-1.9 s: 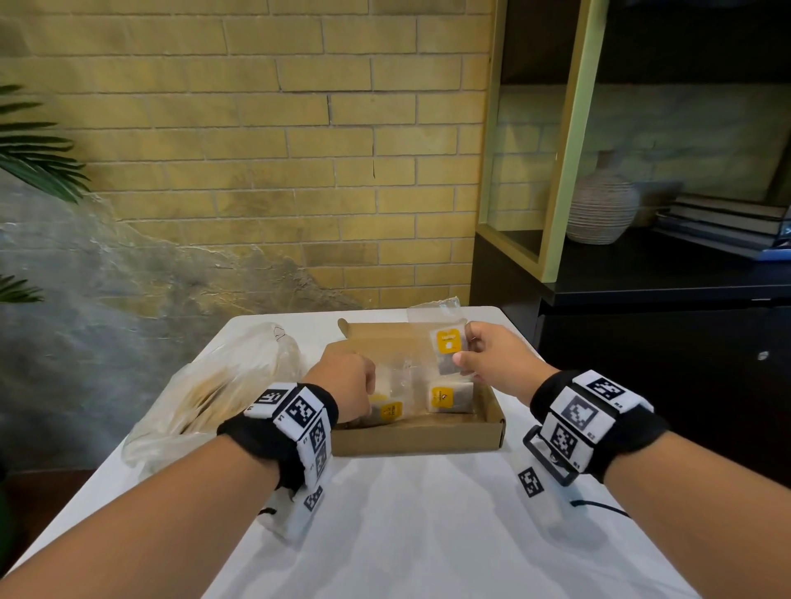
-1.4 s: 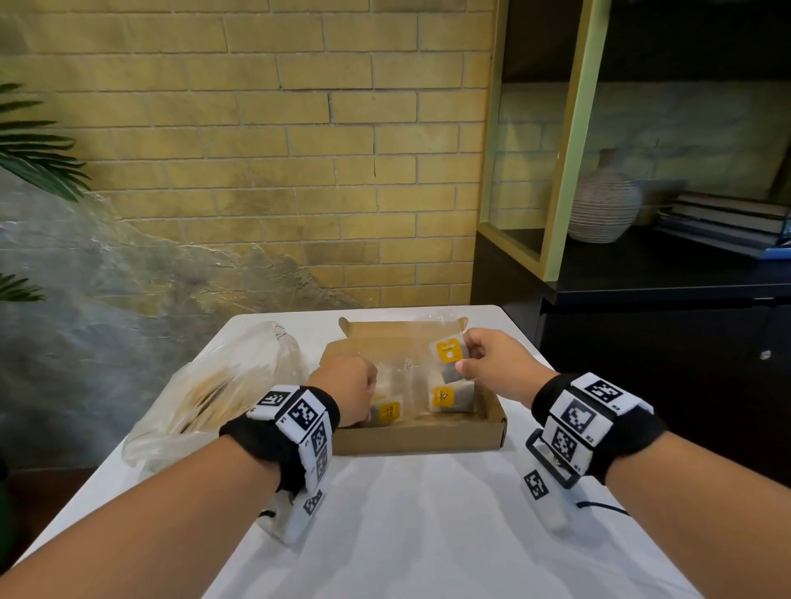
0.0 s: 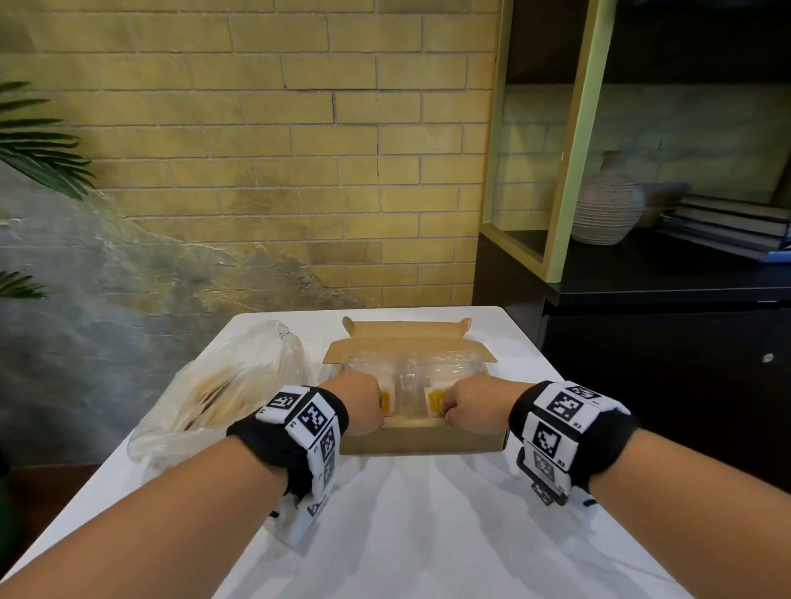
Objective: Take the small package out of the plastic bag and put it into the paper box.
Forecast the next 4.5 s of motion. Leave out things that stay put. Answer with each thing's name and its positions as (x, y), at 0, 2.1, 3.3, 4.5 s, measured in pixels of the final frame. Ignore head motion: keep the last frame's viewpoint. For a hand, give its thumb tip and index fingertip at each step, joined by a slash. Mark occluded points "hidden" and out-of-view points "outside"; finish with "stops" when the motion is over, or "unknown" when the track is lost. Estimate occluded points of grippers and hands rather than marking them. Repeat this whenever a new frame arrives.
clear tea packet with yellow label: hidden hidden (472, 298) (391, 316)
left hand: (377, 407)/(366, 413) (236, 337)/(230, 361) (451, 272)/(469, 288) (370, 315)/(378, 292)
right hand: (451, 411)/(447, 419) (432, 368)/(422, 375) (449, 306)/(432, 299) (473, 375)/(460, 378)

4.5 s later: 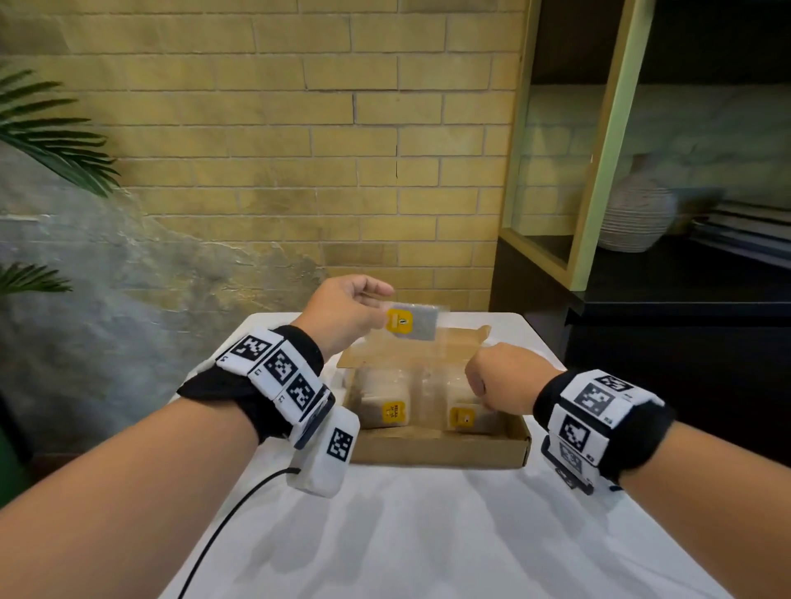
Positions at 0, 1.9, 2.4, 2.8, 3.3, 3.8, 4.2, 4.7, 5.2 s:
clear tea packet with yellow label: (408, 322) (396, 410) (386, 408) stops
bunch of clear tea packets: hidden hidden hidden hidden hidden (354, 309) (428, 298) (422, 303) (404, 302)
left hand: (386, 319)/(395, 296) (384, 403)/(383, 410) (287, 349)/(276, 352) unknown
right hand: (492, 385)/(478, 388) (476, 411)/(476, 418) (444, 353)/(432, 357) (434, 369)/(423, 373) (424, 378)/(412, 381) (377, 377)/(382, 275) (425, 316)/(414, 301) (419, 312)/(426, 290) (416, 308)/(417, 297)

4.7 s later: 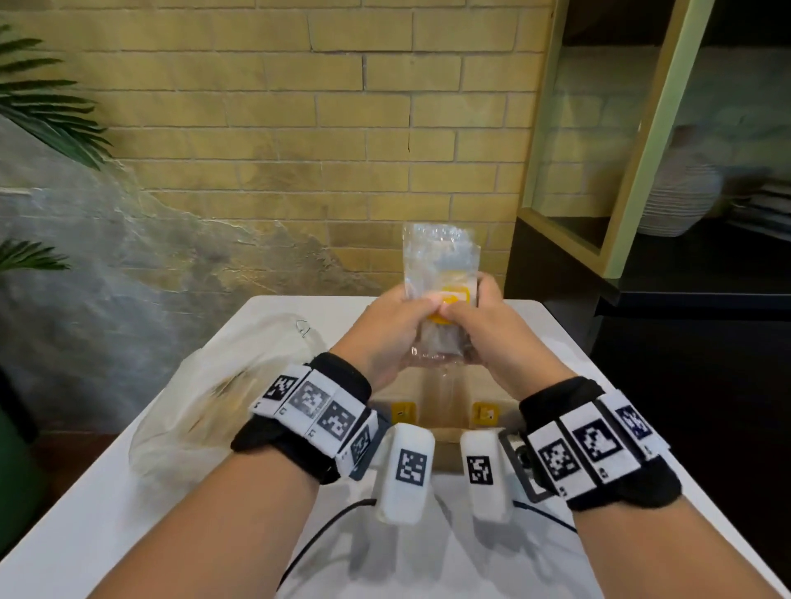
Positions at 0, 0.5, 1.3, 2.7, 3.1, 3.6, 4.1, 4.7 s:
bunch of clear tea packets: (441, 290) (420, 288) (416, 286) (402, 289) (410, 290) (430, 291) (419, 291) (420, 279)
left hand: (443, 299)/(461, 289) (412, 287)/(420, 292) (405, 285)/(409, 273) (401, 298)/(391, 271) (412, 294)/(409, 273) (433, 334)/(416, 303) (428, 312)/(421, 297) (411, 292)/(414, 286)
right hand: (438, 300)/(445, 275) (433, 296)/(435, 283) (460, 290)/(448, 288) (457, 306)/(446, 297) (448, 321)/(441, 317) (461, 302)/(455, 301) (459, 324)/(451, 325) (466, 293)/(455, 277)

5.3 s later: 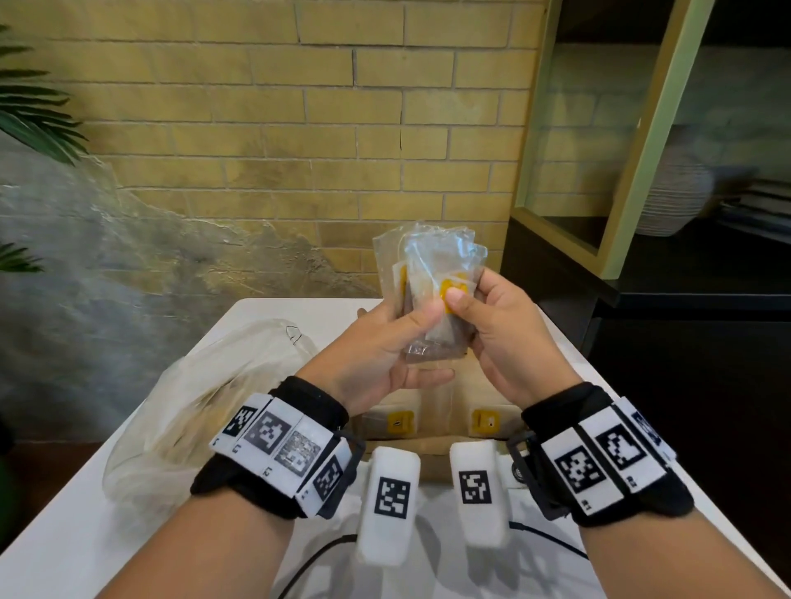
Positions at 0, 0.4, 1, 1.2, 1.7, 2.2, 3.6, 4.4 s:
bunch of clear tea packets: (430, 290) (417, 286) (420, 282) (424, 280) (424, 273) (348, 243) (379, 263) (381, 265)
clear tea packet with yellow label: hidden hidden hidden hidden hidden (481, 390) (489, 423) (472, 405)
left hand: (442, 299)/(459, 281) (439, 316)/(446, 294) (430, 318)/(431, 303) (427, 295)/(430, 291) (428, 298)/(430, 289) (379, 264)/(380, 259) (401, 285)/(400, 274) (403, 290)/(401, 280)
right hand: (442, 288)/(433, 267) (426, 293)/(431, 289) (445, 296)/(439, 283) (452, 294)/(447, 282) (456, 288)/(458, 268) (488, 399)/(483, 386) (493, 399)/(473, 387) (467, 440)/(486, 454)

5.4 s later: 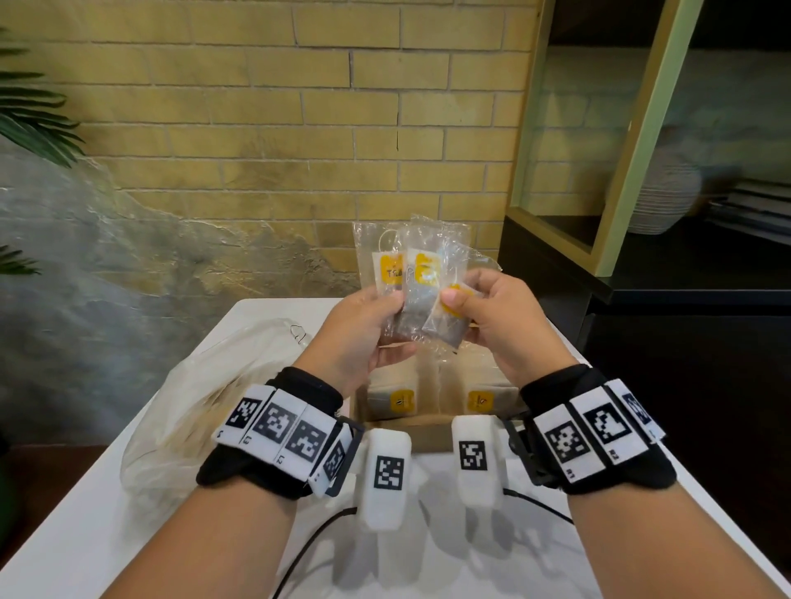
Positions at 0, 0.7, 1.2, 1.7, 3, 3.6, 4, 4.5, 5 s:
bunch of clear tea packets: (420, 282) (504, 254) (515, 253) (513, 254) (432, 279) (391, 257) (404, 263) stops
clear tea packets with yellow labels: hidden (412, 300) (409, 393) (400, 403) stops
clear tea packets with yellow labels: hidden hidden hidden hidden hidden (463, 365) (474, 398) (458, 402) (451, 404)
left hand: (404, 287)/(418, 291) (402, 304)/(402, 320) (396, 375)/(407, 380) (373, 374)/(396, 382) (426, 298)/(421, 287) (371, 267)/(393, 260) (380, 275)/(406, 273) stops
right hand: (440, 290)/(439, 287) (503, 264)/(497, 244) (516, 264)/(514, 244) (510, 266)/(508, 246) (452, 290)/(459, 281) (475, 347)/(469, 353) (477, 398)/(473, 389) (500, 386)/(474, 387) (464, 402)/(469, 405)

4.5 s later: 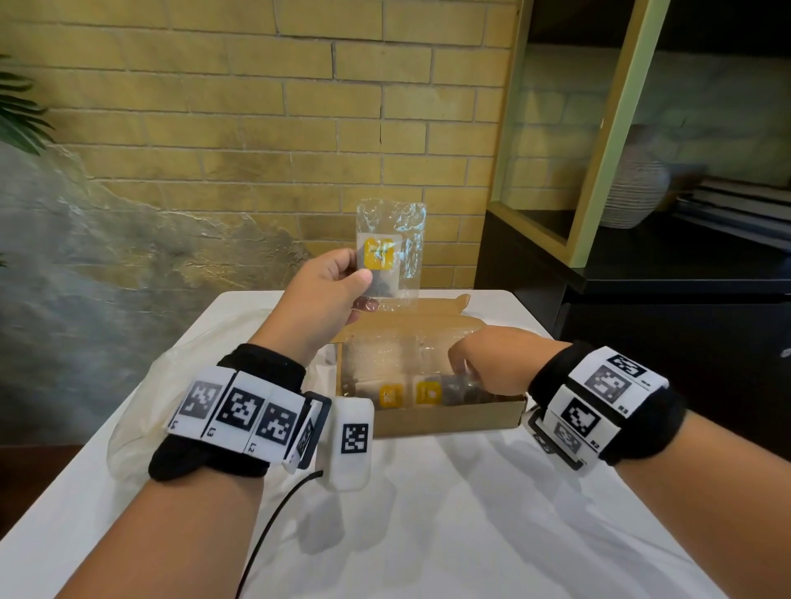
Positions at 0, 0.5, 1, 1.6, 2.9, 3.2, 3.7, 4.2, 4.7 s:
bunch of clear tea packets: (388, 253) (391, 255) (393, 257) (412, 280) (418, 388) hidden hidden hidden hidden
clear tea packets with yellow labels: (440, 387) (434, 389) (464, 384) stops
left hand: (365, 267)/(389, 262) (367, 268)/(392, 263) (369, 269)/(394, 268) (385, 292)/(377, 295) (409, 386)/(420, 400) (447, 410)/(400, 428) (414, 378)/(366, 409) (383, 400)/(389, 328) (365, 389)/(378, 348)
right hand: (480, 371)/(456, 373) (446, 387)/(451, 389) (479, 361)/(470, 375) (485, 359)/(468, 365) (496, 389)/(477, 405) (489, 392)/(484, 407) (490, 390)/(490, 400) (470, 392)/(453, 340) (498, 379)/(469, 363)

